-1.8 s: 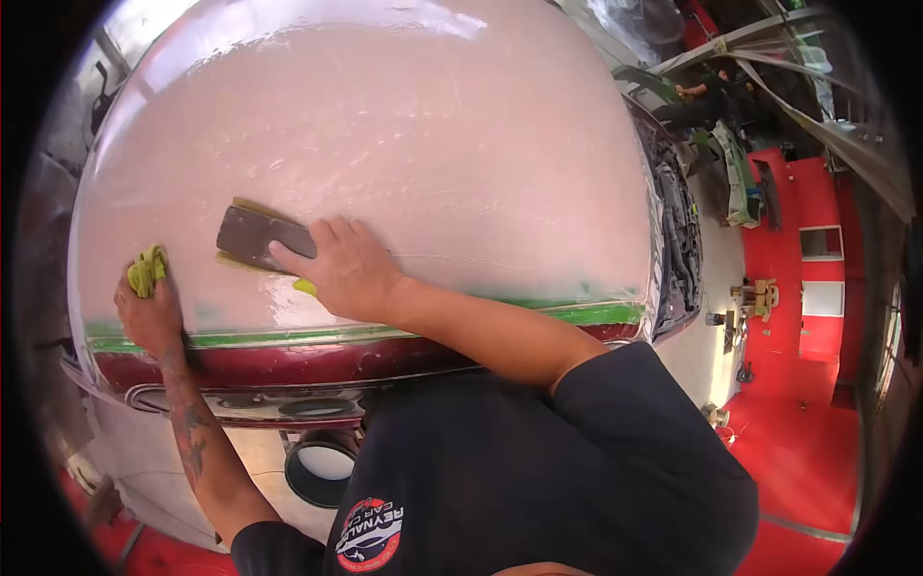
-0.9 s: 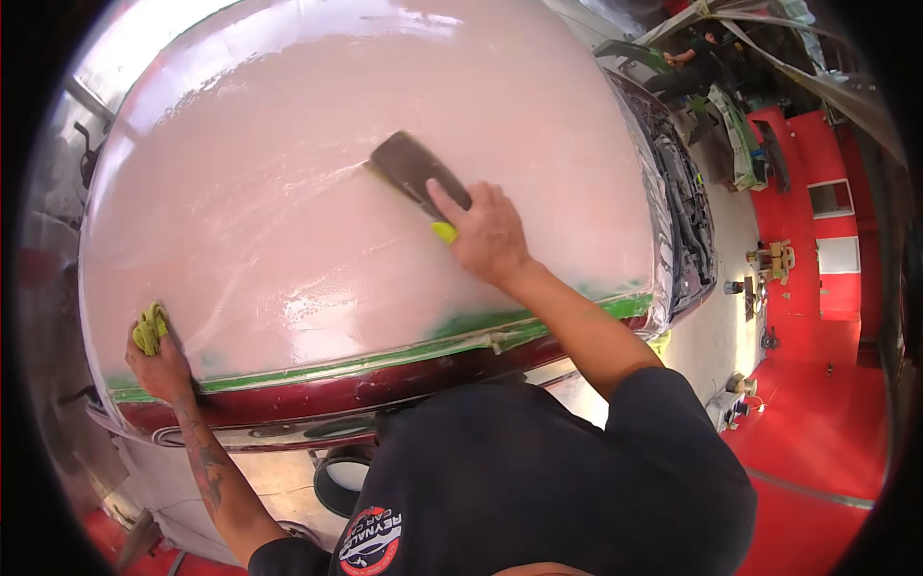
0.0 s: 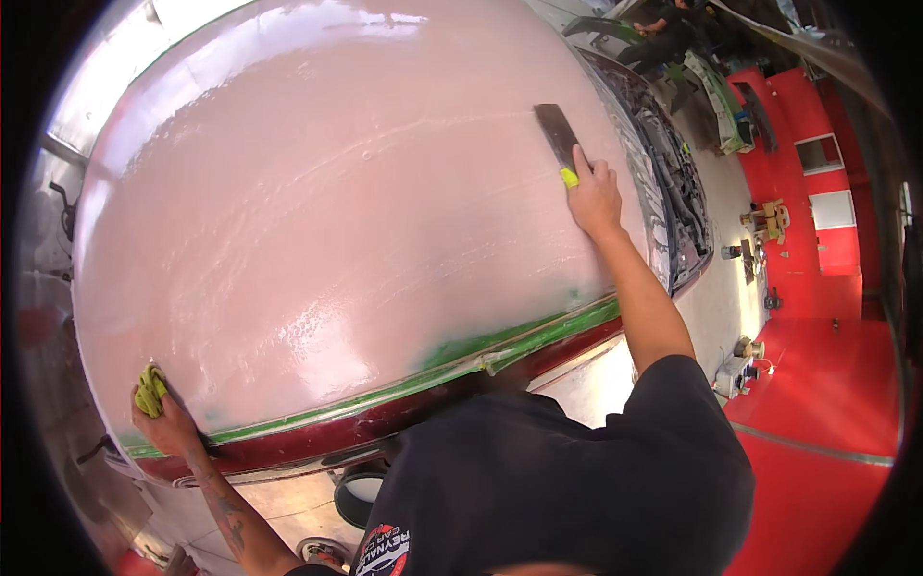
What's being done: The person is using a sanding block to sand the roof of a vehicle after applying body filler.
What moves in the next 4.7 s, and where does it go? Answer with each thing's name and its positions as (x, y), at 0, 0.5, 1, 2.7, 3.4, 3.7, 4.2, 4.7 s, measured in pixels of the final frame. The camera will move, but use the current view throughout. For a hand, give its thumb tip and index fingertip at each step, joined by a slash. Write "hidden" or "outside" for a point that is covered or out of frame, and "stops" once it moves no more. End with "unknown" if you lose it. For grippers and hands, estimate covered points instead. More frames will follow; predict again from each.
dark sanding block with sandpaper: (565, 150) (453, 251) (551, 198) (563, 118) (520, 154) (530, 84) (538, 99) (533, 91)
right hand: (567, 179)/(576, 150) (490, 281)/(463, 247) (564, 236)/(561, 195) (561, 165)/(560, 134) (534, 184)/(529, 145) (535, 112)/(537, 89) (541, 131)/(542, 102) (543, 107)/(539, 83)

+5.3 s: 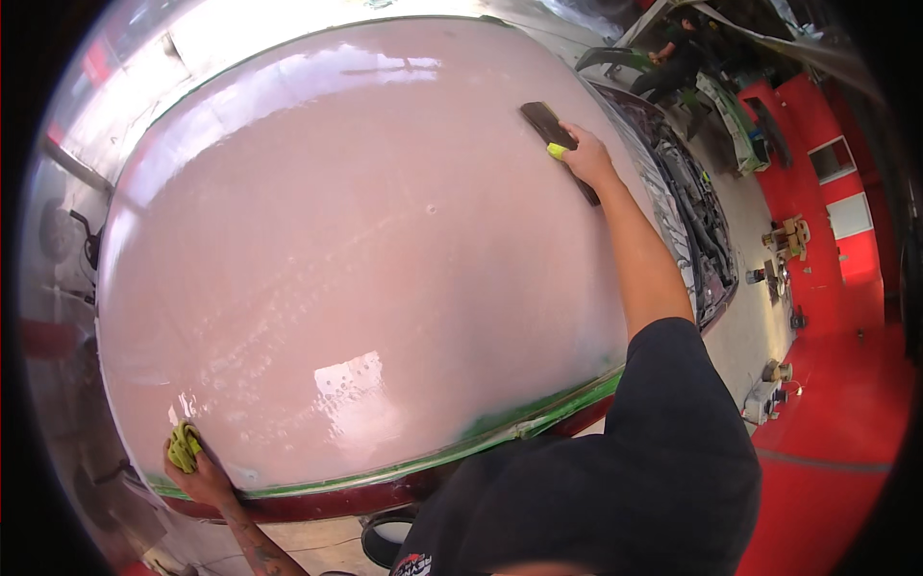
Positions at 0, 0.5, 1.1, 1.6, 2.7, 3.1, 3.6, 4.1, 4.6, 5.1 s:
dark sanding block with sandpaper: (558, 143) (552, 296) (511, 280) (526, 114) (546, 299) (573, 132) (585, 210) (577, 288) (610, 171) (594, 161)
right hand: (548, 151)/(556, 124) (562, 317)/(554, 275) (531, 295)/(518, 254) (534, 137)/(530, 112) (567, 314)/(555, 278) (578, 158)/(580, 135) (596, 237)/(600, 202) (583, 309)/(591, 270) (612, 197)/(620, 174) (608, 190)/(605, 161)

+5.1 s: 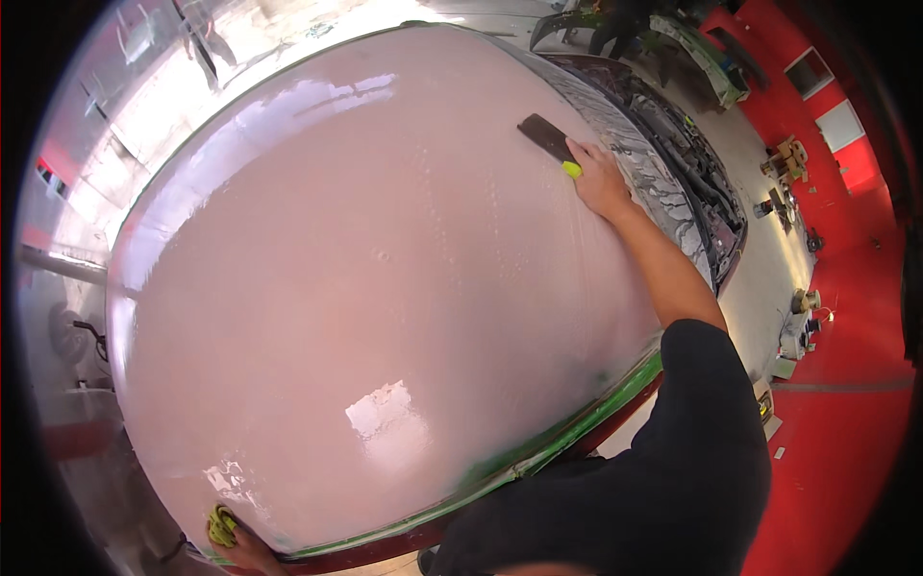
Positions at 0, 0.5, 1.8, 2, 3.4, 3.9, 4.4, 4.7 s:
dark sanding block with sandpaper: (557, 147) (535, 327) (460, 223) (471, 357) (398, 363) (227, 321) (491, 409) (289, 462)
yellow-green rag: (222, 526) (221, 519) (228, 515) (229, 518) (230, 512) (225, 508) (225, 500) (221, 491)
left hand: (221, 523)/(206, 523) (225, 522)/(206, 519) (229, 511)/(211, 515) (230, 513)/(212, 518) (234, 514)/(211, 513) (227, 507)/(205, 507) (231, 502)/(208, 503) (227, 495)/(204, 495)
right hand: (580, 174)/(569, 143) (559, 341)/(544, 302) (483, 251)/(463, 212) (508, 363)/(470, 336) (450, 366)/(393, 355) (259, 322)/(227, 317) (519, 397)/(479, 424) (319, 454)/(288, 470)

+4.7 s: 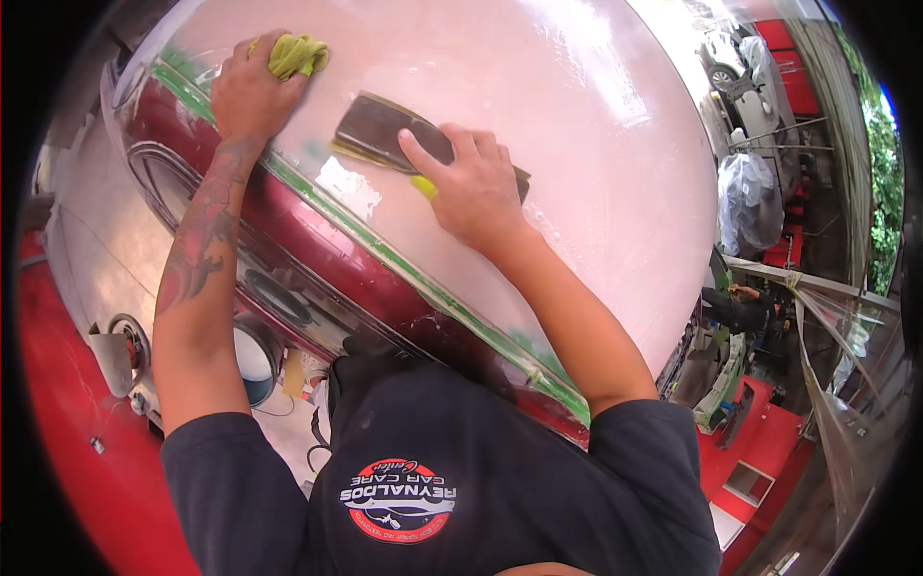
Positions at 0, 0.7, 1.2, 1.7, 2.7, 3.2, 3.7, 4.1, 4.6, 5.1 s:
dark sanding block with sandpaper: (415, 145) (379, 150) (526, 281) (522, 312) (488, 253) (521, 305) (452, 53) (550, 358) (477, 91) (564, 214)
yellow-green rag: (297, 56) (306, 47) (296, 55) (288, 56) (287, 54) (275, 59) (283, 56) (267, 61) stops
left hand: (293, 65)/(285, 32) (306, 58)/(290, 30) (291, 65)/(278, 36) (285, 67)/(275, 38) (275, 68)/(274, 33) (266, 71)/(269, 35) (272, 67)/(275, 31) (260, 70)/(261, 38) stops
right hand: (438, 180)/(406, 145) (410, 211)/(375, 164) (530, 314)/(519, 279) (527, 340)/(516, 312) (511, 274)/(477, 256) (543, 325)/(527, 292) (462, 89)/(456, 50) (567, 366)/(553, 344) (495, 128)/(490, 89) (583, 236)/(577, 199)

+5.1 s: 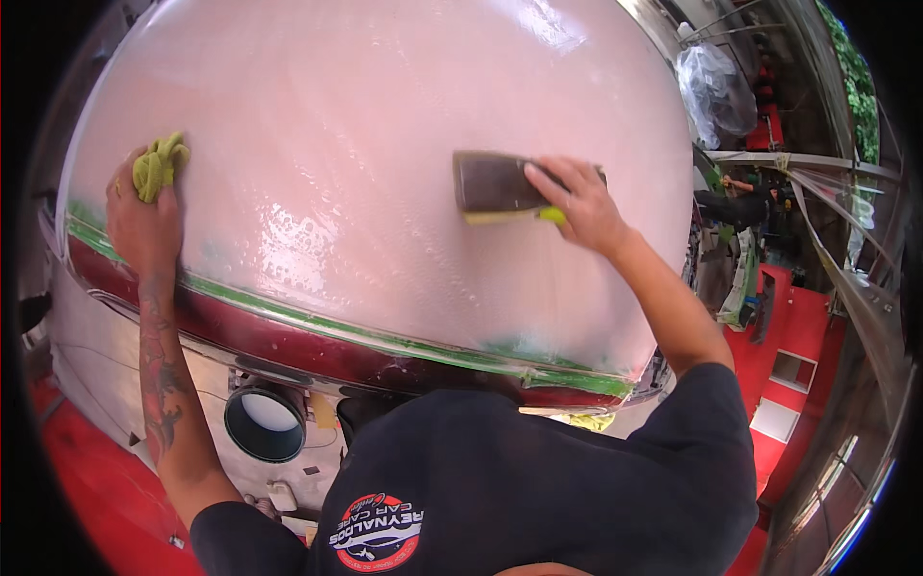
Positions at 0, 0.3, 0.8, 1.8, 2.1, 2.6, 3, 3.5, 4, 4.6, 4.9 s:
dark sanding block with sandpaper: (519, 186) (488, 59) (557, 152) (583, 186) (579, 259) (471, 263) (659, 293) (644, 292) (640, 303) (658, 273) (635, 314)
yellow-green rag: (159, 164) (160, 167) (154, 170) (146, 170) (135, 164) (142, 159) (134, 163) (127, 165) (127, 167) (119, 163) (149, 171)
left hand: (156, 175)/(143, 146) (159, 177)/(144, 146) (153, 178)/(138, 146) (143, 183)/(130, 150) (136, 178)/(123, 148) (143, 172)/(128, 142) (134, 172)/(116, 152) (135, 163)/(112, 155) (141, 159)/(114, 156) (119, 173)/(98, 159) (153, 173)/(129, 152)
right hand: (549, 202)/(528, 167) (496, 94)/(495, 59) (573, 183)/(571, 145) (579, 217)/(595, 183) (571, 291)/(584, 257) (468, 297)/(465, 253) (641, 311)/(660, 298) (631, 315)/(652, 300) (625, 322)/(648, 311) (646, 289)/(665, 283) (619, 332)/(642, 321)

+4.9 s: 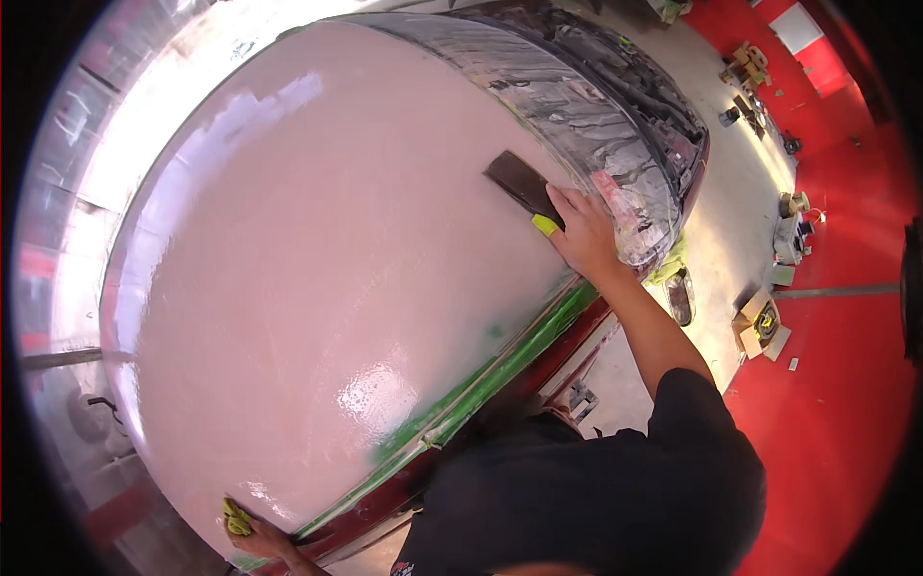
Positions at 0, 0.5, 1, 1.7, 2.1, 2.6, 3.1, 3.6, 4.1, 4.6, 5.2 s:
dark sanding block with sandpaper: (534, 193) (555, 197) (477, 105) (481, 102) (537, 163) (512, 223) (528, 202) (534, 202) (431, 88) (428, 175) (411, 336)
right hand: (545, 227)/(549, 187) (568, 225)/(570, 188) (489, 127)/(496, 103) (497, 121)/(498, 97) (551, 193)/(556, 159) (519, 247)/(526, 204) (548, 229)/(546, 195) (551, 233)/(552, 196) (446, 107)/(446, 81) (456, 198)/(427, 169) (455, 340)/(405, 327)

